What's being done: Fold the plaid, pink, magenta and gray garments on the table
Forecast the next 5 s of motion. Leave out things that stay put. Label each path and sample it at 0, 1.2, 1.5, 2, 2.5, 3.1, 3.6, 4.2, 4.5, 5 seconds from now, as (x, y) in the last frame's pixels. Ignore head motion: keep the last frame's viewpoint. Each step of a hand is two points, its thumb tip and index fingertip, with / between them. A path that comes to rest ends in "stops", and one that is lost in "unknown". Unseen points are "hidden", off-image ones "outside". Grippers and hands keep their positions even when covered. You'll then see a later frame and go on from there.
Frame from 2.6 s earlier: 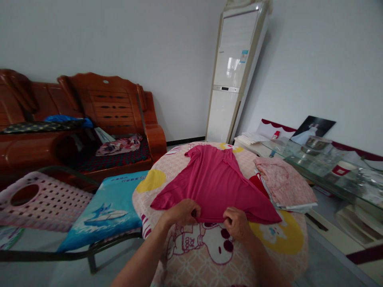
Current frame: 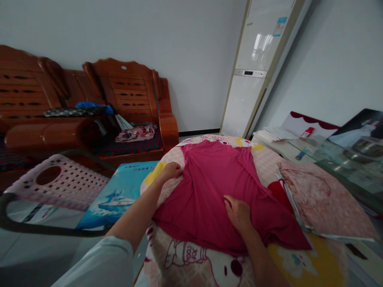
left hand: (180, 170)/(179, 175) (166, 185)/(164, 187) (169, 181)/(170, 183) (170, 188)/(168, 192) (164, 207)/(156, 207) (165, 191)/(164, 189) (182, 163)/(179, 165) (197, 166)/(198, 159) (201, 176)/(200, 169) (186, 162)/(183, 157)
right hand: (227, 201)/(224, 196) (185, 243)/(189, 232) (186, 242)/(189, 242) (171, 233)/(176, 229) (186, 230)/(186, 234) (180, 240)/(180, 243) (176, 253)/(175, 249) (174, 252)/(174, 247) (191, 239)/(190, 242) (221, 220)/(221, 223)

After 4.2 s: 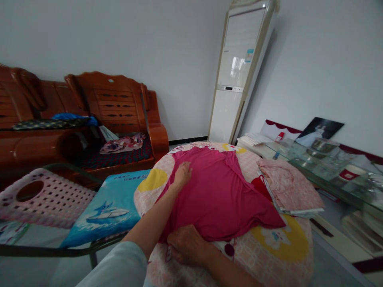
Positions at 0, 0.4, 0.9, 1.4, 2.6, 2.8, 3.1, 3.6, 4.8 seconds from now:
left hand: (189, 170)/(189, 163) (193, 180)/(192, 173) (178, 167)/(176, 163) (180, 165)/(176, 159) unknown
right hand: (173, 250)/(172, 246) (188, 234)/(187, 238) (214, 215)/(214, 218) (170, 244)/(172, 240) (169, 236)/(173, 235) (195, 218)/(194, 222) (230, 211)/(222, 209) (264, 211)/(257, 205) (288, 223)/(284, 220)

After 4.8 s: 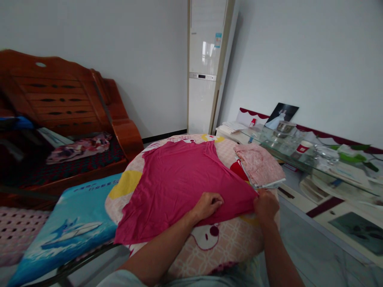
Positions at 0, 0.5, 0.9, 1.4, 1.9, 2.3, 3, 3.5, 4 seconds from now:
left hand: (221, 203)/(224, 205) (221, 216)/(223, 218) (212, 223)/(214, 215) (207, 208)/(209, 209) (211, 218)/(214, 219) (218, 224)/(220, 227) (224, 216)/(224, 213) (224, 219)/(225, 221) (221, 224)/(221, 220)
right hand: (261, 196)/(258, 194) (235, 207)/(233, 210) (228, 211)/(229, 217) (222, 217)/(221, 221) (238, 213)/(236, 214) (238, 211)/(238, 214) (252, 208)/(245, 203) (252, 207)/(247, 208) (251, 210)/(247, 211)

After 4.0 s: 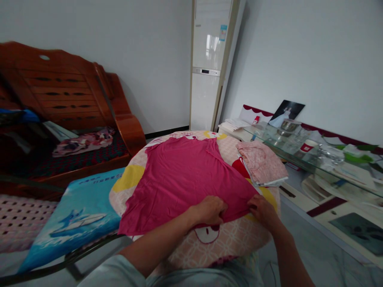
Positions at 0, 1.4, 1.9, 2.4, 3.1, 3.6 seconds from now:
left hand: (222, 220)/(222, 216) (234, 213)/(242, 210) unknown
right hand: (252, 208)/(248, 208) (201, 169)/(204, 161) (215, 154)/(217, 151) (233, 161)/(229, 158) (244, 180)/(244, 182) (248, 181)/(248, 185)

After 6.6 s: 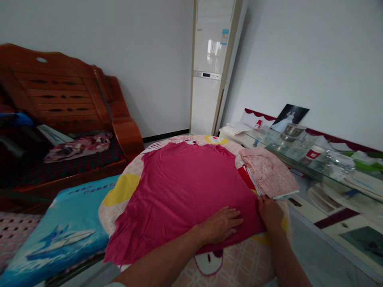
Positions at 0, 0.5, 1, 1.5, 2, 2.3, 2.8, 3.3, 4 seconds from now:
magenta shirt: (187, 189) (188, 189) (191, 191) (195, 192) (195, 193) (194, 194) (193, 195) (192, 193) (196, 191)
left hand: (237, 233)/(244, 223) (237, 234)/(244, 223) (192, 204)/(195, 207) (146, 211)/(147, 214) (134, 219)/(132, 223) (126, 234)/(120, 238) (112, 244)/(108, 254) (125, 229)/(126, 225) (173, 177)/(169, 169)
right hand: (261, 198)/(262, 203) (267, 205)/(266, 206) (220, 217)/(219, 220) (189, 244)/(191, 247) (187, 246)/(187, 247) (190, 241)/(189, 246) (189, 242)/(187, 247) (183, 244)/(181, 248) (213, 187)/(217, 177)

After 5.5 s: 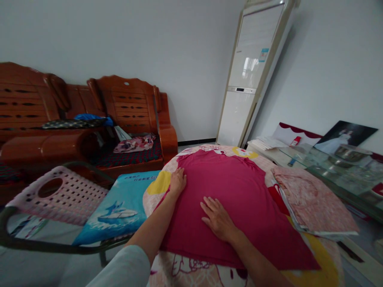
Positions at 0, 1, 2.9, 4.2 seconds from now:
magenta shirt: (221, 200) (221, 200) (232, 202) (233, 201)
left hand: (185, 175)/(184, 169) (177, 194)/(171, 196) (218, 165)/(220, 159) (231, 206)/(232, 192)
right hand: (206, 215)/(203, 201) (195, 223)/(190, 214) (225, 231)/(215, 215) (259, 206)/(255, 200)

